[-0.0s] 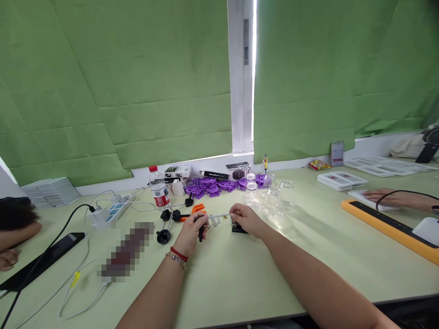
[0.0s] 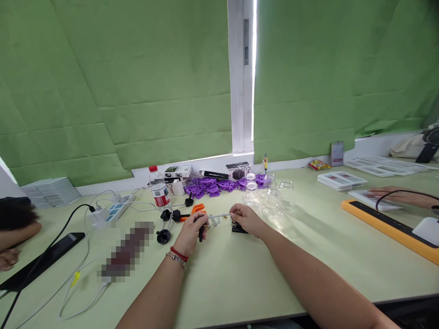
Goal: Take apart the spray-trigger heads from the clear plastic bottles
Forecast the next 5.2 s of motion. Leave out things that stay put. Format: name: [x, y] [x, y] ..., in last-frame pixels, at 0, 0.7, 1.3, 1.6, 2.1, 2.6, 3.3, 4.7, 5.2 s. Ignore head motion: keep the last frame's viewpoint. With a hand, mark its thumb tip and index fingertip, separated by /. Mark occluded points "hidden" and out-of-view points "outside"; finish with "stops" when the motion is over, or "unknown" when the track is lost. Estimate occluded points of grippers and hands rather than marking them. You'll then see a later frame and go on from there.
black spray head with metal stem: [202, 221] [202, 221] [203, 221] [203, 221] [203, 221] [203, 220] [203, 221] [166, 251] [161, 251]
left hand: [209, 215]/[208, 219] [209, 215]/[208, 220] [209, 215]/[208, 219] [209, 215]/[208, 219] [209, 215]/[208, 219] [209, 215]/[208, 219] [210, 215]/[208, 220] [171, 247]/[163, 254] [162, 231]/[156, 229]

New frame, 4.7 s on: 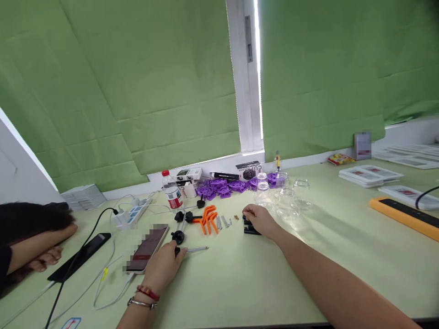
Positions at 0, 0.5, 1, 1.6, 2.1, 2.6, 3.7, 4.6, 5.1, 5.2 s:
black spray head with metal stem: [179, 236] [179, 236] [175, 233] [201, 218] [231, 216] hidden [220, 218] stops
left hand: [185, 247]/[178, 254] [176, 231]/[171, 230] [172, 226]/[173, 230] [197, 215]/[196, 217] [226, 212]/[227, 216] unknown
right hand: [245, 213]/[244, 217] [245, 216]/[240, 220] [239, 217]/[240, 219] [236, 204]/[235, 207] [250, 205]/[252, 208] [242, 217]/[242, 220] [250, 210]/[251, 210] [249, 212]/[250, 213] stops

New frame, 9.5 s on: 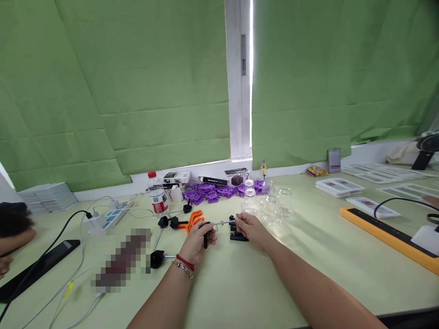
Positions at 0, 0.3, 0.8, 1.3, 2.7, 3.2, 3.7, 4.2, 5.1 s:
black spray head with metal stem: [207, 225] [207, 225] [207, 226] [206, 228] [168, 249] stops
black spray head with metal stem: [163, 223] [163, 223] [163, 223] [163, 223] [164, 222] [164, 221] [147, 199] [170, 220] [178, 220]
left hand: [215, 222]/[211, 226] [215, 222]/[211, 226] [215, 223]/[212, 227] [218, 223]/[212, 225] [166, 224]/[164, 219] [164, 226]/[165, 220] [154, 203]/[145, 192] [172, 212]/[171, 212] [178, 215]/[178, 213]
right hand: [234, 219]/[237, 225] [234, 219]/[235, 221] [233, 222]/[236, 224] [235, 222]/[238, 225] [234, 222]/[235, 228] [234, 224]/[234, 228] [232, 228]/[228, 228] [224, 223]/[222, 225] [227, 225]/[223, 227]

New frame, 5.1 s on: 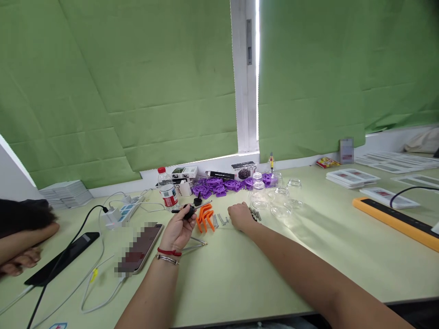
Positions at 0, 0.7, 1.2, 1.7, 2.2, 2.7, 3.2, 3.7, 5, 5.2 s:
black spray head with metal stem: [189, 212] [203, 212] [215, 209] [216, 212] [217, 214] [219, 214] stops
left hand: [190, 207]/[190, 206] [205, 203]/[201, 204] [216, 205]/[216, 202] [216, 205]/[216, 206] [219, 206]/[219, 208] [223, 209]/[222, 207] [225, 210]/[223, 209] stops
right hand: [237, 217]/[232, 219] [241, 208]/[240, 208] [248, 206]/[248, 204] [245, 210]/[244, 209] [244, 211]/[245, 210] [246, 210]/[246, 208] [246, 210]/[247, 210] [246, 209]/[248, 213] [246, 206]/[252, 219] [246, 205]/[252, 220]

